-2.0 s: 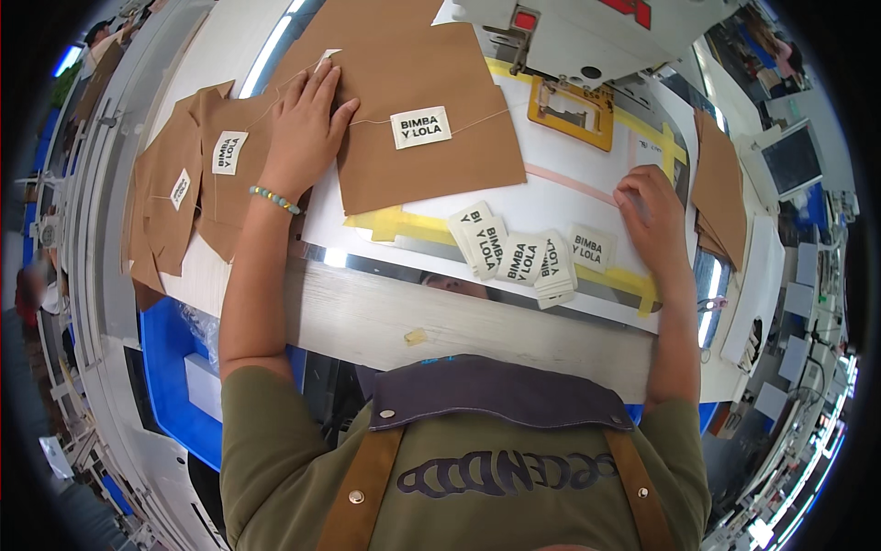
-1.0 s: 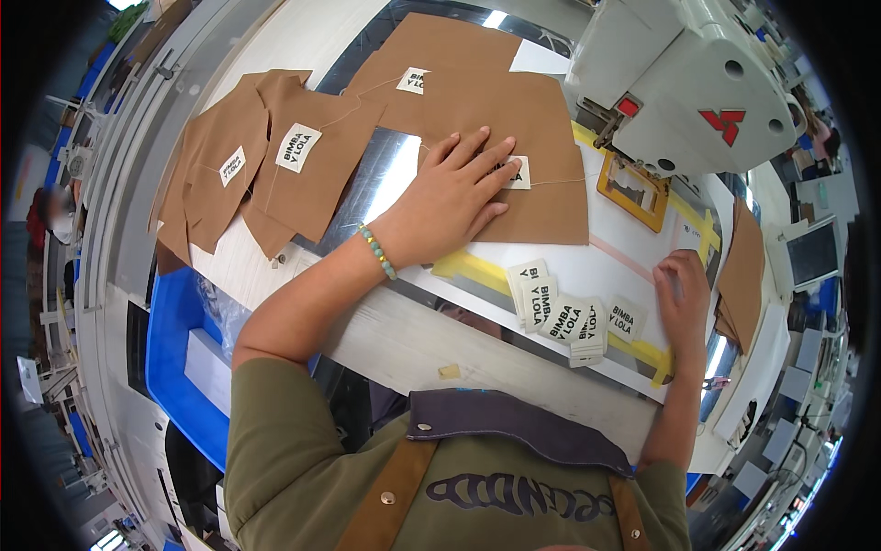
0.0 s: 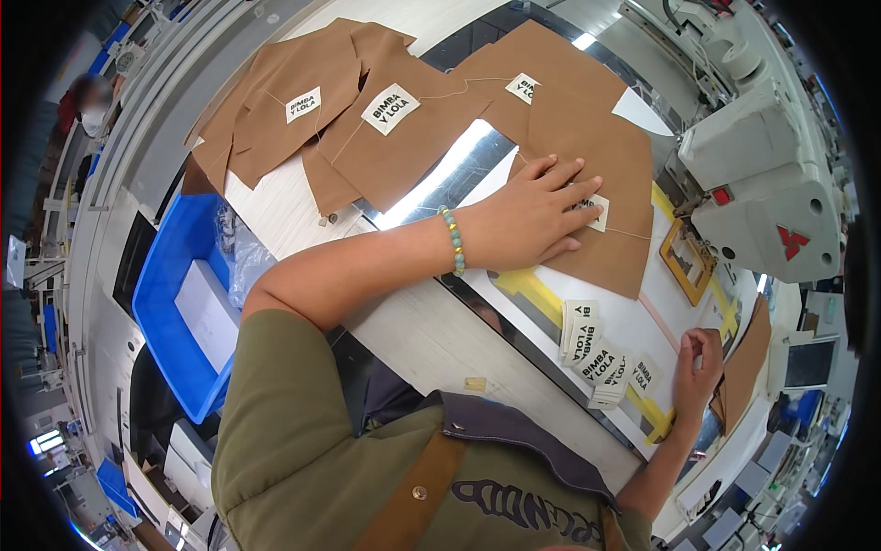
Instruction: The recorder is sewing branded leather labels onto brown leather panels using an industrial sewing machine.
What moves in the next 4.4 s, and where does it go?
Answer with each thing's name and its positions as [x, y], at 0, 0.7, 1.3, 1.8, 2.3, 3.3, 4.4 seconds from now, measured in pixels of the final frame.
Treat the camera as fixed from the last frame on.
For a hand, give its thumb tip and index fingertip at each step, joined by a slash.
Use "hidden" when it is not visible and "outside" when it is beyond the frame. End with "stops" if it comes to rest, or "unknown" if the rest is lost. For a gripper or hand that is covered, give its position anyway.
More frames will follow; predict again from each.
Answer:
left hand: [576, 245]/[597, 210] [577, 245]/[594, 200] [578, 245]/[596, 201] [579, 244]/[596, 201] [580, 241]/[599, 199] [583, 242]/[601, 199] [503, 131]/[507, 82]

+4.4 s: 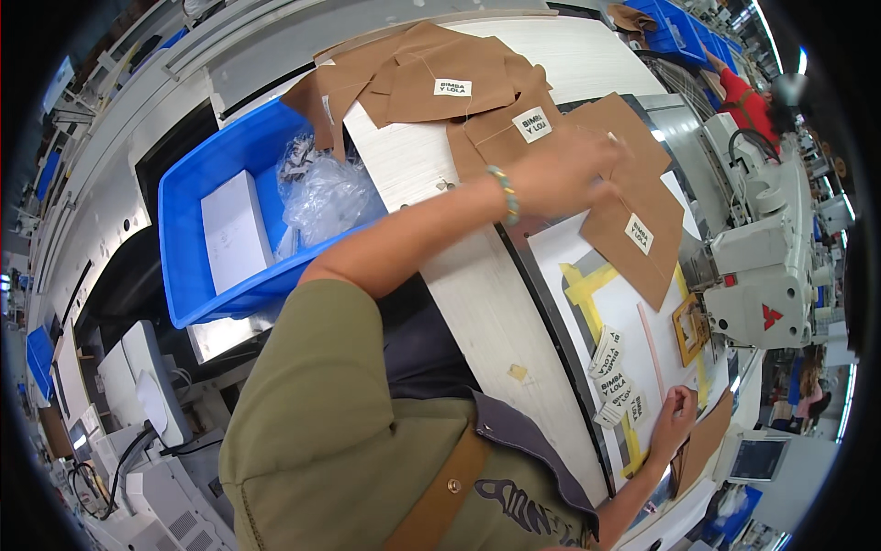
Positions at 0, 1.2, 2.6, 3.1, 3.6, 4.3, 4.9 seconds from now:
brown leather panel with label: [530, 125] [530, 125] [530, 125] [530, 125] [530, 125] [459, 62] [458, 62]
brown leather panel with label: [452, 84] [452, 84] [452, 84] [452, 84] [452, 84] [375, 51] [377, 51]
brown leather panel with label: [326, 106] [332, 117] [337, 121] [336, 120] [336, 103] [305, 91] [305, 91]
left hand: [603, 186]/[618, 154] [311, 110]/[314, 113] [316, 108]/[322, 116] [316, 109]/[323, 114] [345, 114]/[321, 94] [434, 79]/[420, 53] [429, 76]/[415, 51]

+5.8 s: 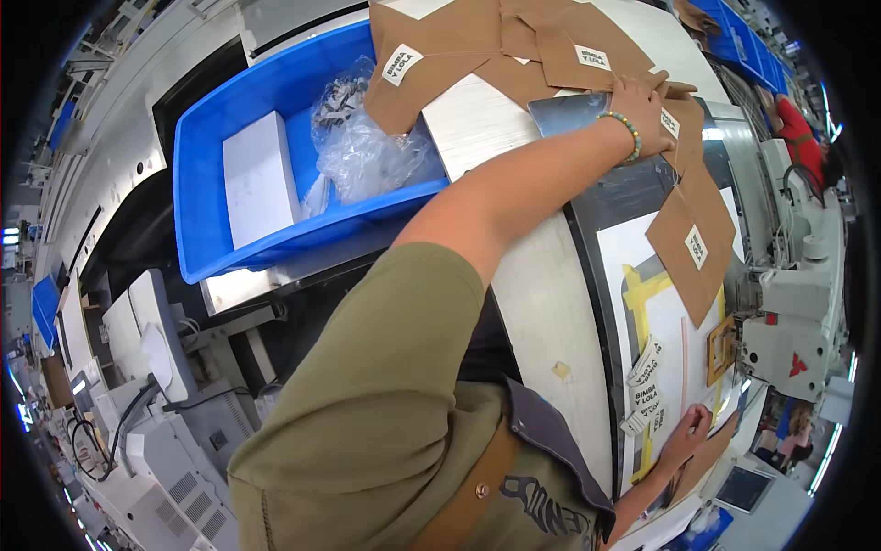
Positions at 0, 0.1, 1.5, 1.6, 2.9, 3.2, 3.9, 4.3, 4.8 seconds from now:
brown leather panel with label: [670, 127] [674, 128] [646, 88] [651, 89] hidden hidden hidden [616, 59] [685, 128]
left hand: [669, 144]/[651, 89] [673, 146]/[660, 95] [627, 75]/[623, 49] [634, 78]/[631, 53] [677, 233]/[699, 211] [676, 214]/[689, 191] [677, 172]/[674, 148] [602, 58]/[593, 40] [658, 230]/[680, 209]
right hand: [694, 409]/[694, 409] [696, 411]/[695, 411] outside outside outside/[484, 549] outside/[485, 548] outside outside [664, 498]/[670, 492]

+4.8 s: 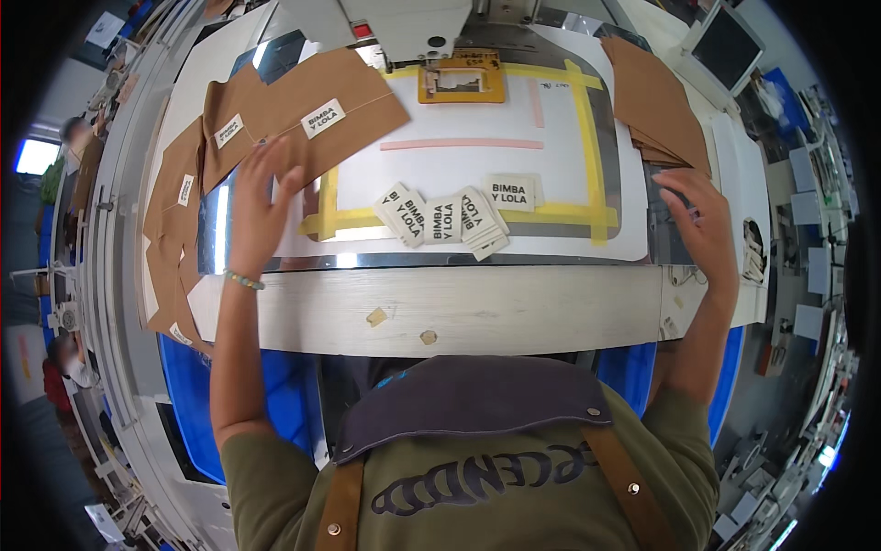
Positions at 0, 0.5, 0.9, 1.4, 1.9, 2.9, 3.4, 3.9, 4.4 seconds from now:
brown leather panel with label: [325, 117] [328, 97] stops
brown leather panel: [654, 99] [654, 99] [654, 98] [635, 94] [493, 94] [458, 102] stops
left hand: [297, 173]/[285, 143] [309, 135]/[312, 100] [324, 147]/[322, 106] [438, 239]/[460, 181] [431, 169]/[441, 111] [338, 155]/[336, 113] [384, 183]/[393, 138] [381, 174]/[392, 139] [444, 169]/[457, 144]
right hand: [668, 194]/[664, 180] [664, 171]/[663, 147] [636, 142]/[638, 118] [599, 115]/[597, 112] [489, 134]/[493, 112] [544, 178]/[541, 126] [535, 200]/[528, 144] [537, 186]/[531, 143] [509, 176]/[517, 170]

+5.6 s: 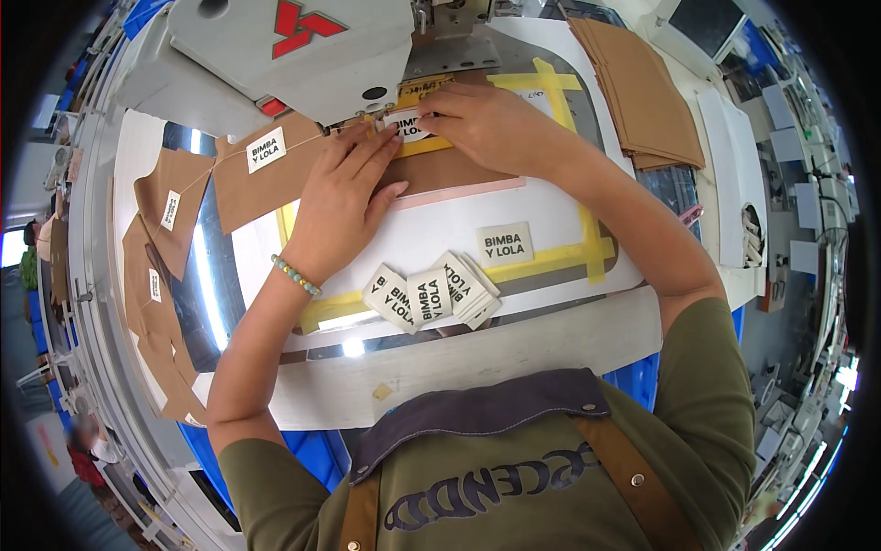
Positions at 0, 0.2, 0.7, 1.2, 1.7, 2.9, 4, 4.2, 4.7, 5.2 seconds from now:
brown leather panel with label: [266, 156] [266, 156] [266, 156] [266, 156] [266, 156] [266, 156] [266, 156] [266, 156] [233, 172] [232, 171]
white BIMBA Y LOLA label: [409, 127] [415, 125] [411, 127] [406, 128] [412, 127] [367, 137] stops
left hand: [396, 187]/[397, 141] [394, 183]/[396, 142] [387, 182]/[392, 145] [363, 178]/[357, 139] [364, 176]/[364, 137] [355, 160]/[356, 127] [304, 181]/[316, 151] [305, 182]/[316, 152] [291, 175]/[292, 149] [292, 177]/[292, 148]
right hand: [446, 132]/[428, 122] [468, 136]/[440, 123] [453, 145]/[418, 130] [446, 144]/[405, 139] [445, 145]/[405, 139] [521, 107]/[487, 86] [550, 107]/[524, 81] stops

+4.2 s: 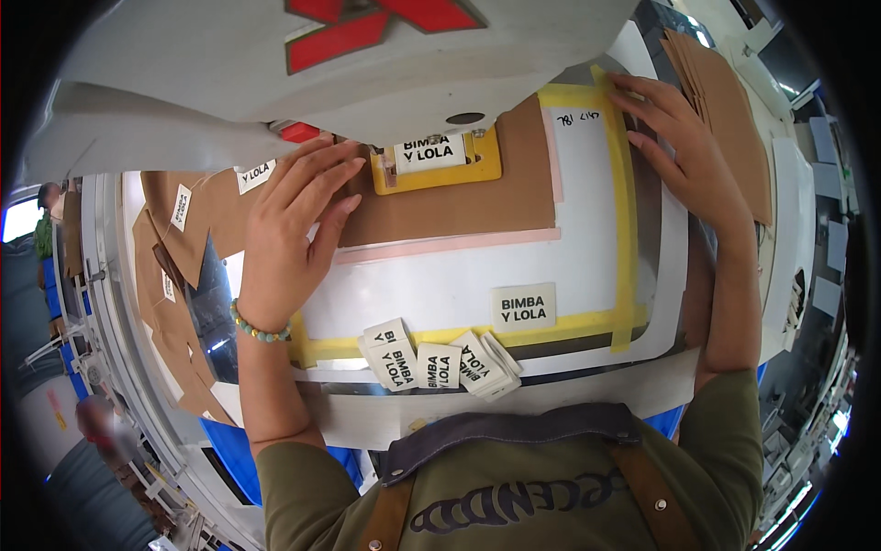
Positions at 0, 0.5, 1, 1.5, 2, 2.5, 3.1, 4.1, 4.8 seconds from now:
brown leather panel with label: [253, 183] [246, 184] [244, 184] [270, 171] [269, 190] [245, 208] [263, 197] stops
left hand: [341, 197]/[357, 161] [323, 187]/[324, 153] [324, 188]/[324, 151] [300, 166]/[255, 141] [248, 152]/[251, 153] [216, 141]/[246, 142] [208, 146]/[214, 139] [412, 200]/[431, 159] [409, 207]/[434, 155]

